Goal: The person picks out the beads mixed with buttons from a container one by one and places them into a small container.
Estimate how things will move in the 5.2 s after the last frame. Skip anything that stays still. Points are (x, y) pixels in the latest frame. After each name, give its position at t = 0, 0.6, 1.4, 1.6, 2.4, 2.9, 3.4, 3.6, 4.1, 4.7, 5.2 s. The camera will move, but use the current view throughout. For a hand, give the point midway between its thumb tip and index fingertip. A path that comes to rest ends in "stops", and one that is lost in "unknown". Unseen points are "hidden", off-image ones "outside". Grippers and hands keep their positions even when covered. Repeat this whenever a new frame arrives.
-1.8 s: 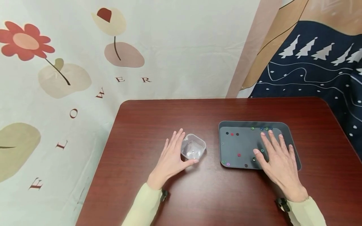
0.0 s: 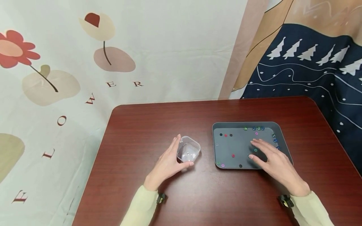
clear glass bead with dark swirl: (247, 157) (247, 157) (247, 157) (247, 157) (247, 156) (241, 152) (217, 150) (205, 148) (188, 148) (193, 157) (193, 157)
right hand: (246, 151) (247, 154) (240, 157) (242, 157) (242, 158) (236, 154) (212, 152) (200, 150) (183, 150) (188, 150) (218, 145)

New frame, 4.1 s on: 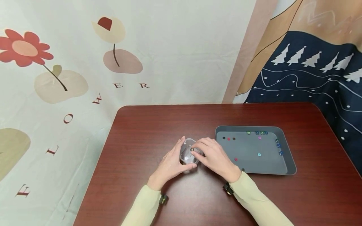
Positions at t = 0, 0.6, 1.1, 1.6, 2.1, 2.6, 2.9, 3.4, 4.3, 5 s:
clear glass bead with dark swirl: (192, 149) (196, 159) stops
green glass bead: (249, 133) (249, 133) (249, 133) hidden hidden hidden hidden (250, 135) (249, 140) (246, 141)
right hand: (187, 151) (192, 152) (221, 148) (244, 140) (242, 139) (241, 138) (241, 137) (244, 137) (244, 141) (240, 143)

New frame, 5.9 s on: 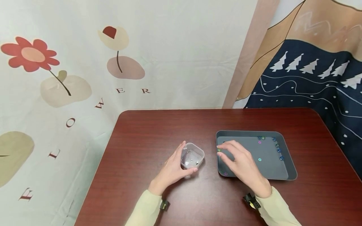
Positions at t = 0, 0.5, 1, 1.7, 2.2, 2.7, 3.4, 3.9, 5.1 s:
green glass bead: (219, 150) (202, 151) (194, 154) (195, 163) stops
right hand: (213, 152) (196, 154) (188, 156) (189, 155) (212, 150) (247, 141) (259, 141) (254, 144) (255, 142)

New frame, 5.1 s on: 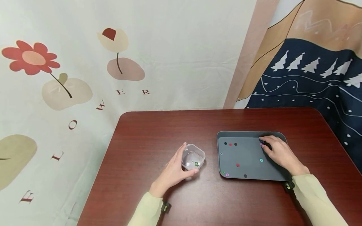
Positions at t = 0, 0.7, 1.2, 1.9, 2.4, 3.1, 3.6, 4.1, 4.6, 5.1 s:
blue glass bead: (262, 142) (262, 144) (262, 144) (253, 145) (236, 149) (210, 153) (195, 153) (195, 155) (198, 165) (198, 165)
right hand: (257, 142) (258, 146) (258, 145) (248, 147) (231, 150) (204, 155) (189, 155) (189, 157) (193, 156) (219, 148)

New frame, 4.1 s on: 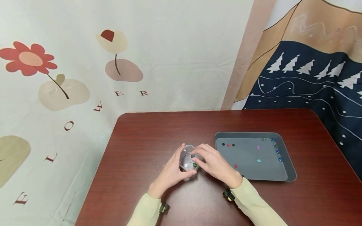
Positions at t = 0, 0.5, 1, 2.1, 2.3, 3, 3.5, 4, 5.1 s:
blue glass bead: (193, 156) (196, 166) stops
right hand: (187, 158) (191, 157) (216, 148) (258, 137) (258, 138) (257, 142) stops

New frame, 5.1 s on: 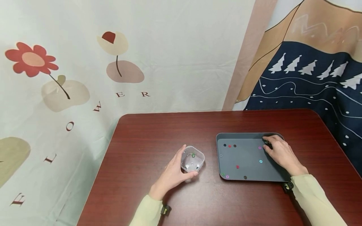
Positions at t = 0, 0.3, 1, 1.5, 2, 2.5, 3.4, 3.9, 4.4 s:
green glass bead: (266, 142) (265, 143) (265, 145) (264, 147) (264, 147) (251, 145) (218, 150) (204, 156) (197, 157)
right hand: (259, 142) (258, 144) (259, 146) (259, 148) (259, 148) (246, 147) (212, 152) (198, 158) (192, 159)

